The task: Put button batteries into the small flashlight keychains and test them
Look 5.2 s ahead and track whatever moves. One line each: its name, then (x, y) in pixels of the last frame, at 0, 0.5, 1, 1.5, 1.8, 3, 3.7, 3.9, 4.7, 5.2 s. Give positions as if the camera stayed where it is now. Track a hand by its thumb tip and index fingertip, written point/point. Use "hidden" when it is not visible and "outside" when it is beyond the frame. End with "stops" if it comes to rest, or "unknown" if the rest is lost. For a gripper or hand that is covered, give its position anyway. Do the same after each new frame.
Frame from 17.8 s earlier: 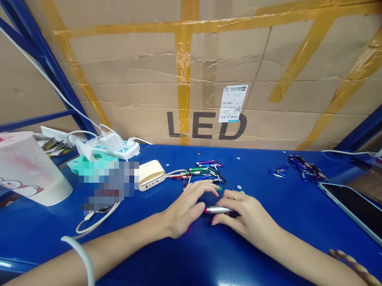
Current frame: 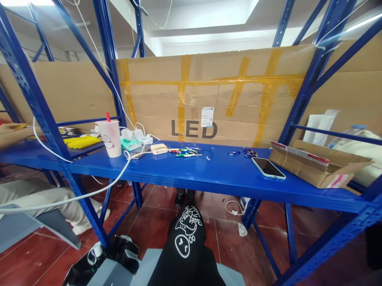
silver flashlight keychain: (189, 156) (189, 156) (189, 156) (189, 156) hidden hidden hidden hidden (199, 153) (206, 152)
blue flashlight keychain: (233, 153) (233, 153) (233, 153) hidden hidden (212, 153) (234, 152) (237, 150) stops

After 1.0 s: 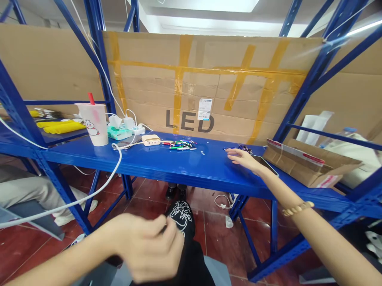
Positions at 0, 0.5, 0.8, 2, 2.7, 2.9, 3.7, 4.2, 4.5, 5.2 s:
silver flashlight keychain: (183, 149) (183, 149) hidden hidden hidden hidden (194, 146) (201, 146) stops
blue flashlight keychain: (228, 149) hidden hidden (207, 148) (229, 147) (232, 145) stops
left hand: (173, 251)/(179, 249) (196, 170)/(194, 171) (199, 153)/(199, 156) (203, 145)/(202, 145) (198, 146)/(197, 147) (193, 140)/(192, 142) (191, 145)/(190, 146) (199, 143)/(199, 144) (200, 143)/(198, 145) (202, 141)/(200, 143)
right hand: (227, 155)/(224, 151) (225, 143)/(228, 140) (223, 144)/(224, 145) (205, 146)/(203, 145) (231, 145)/(230, 143) (234, 146)/(234, 148) (210, 145)/(205, 145) (202, 146)/(201, 146) (202, 144)/(199, 145) (203, 141)/(201, 149)

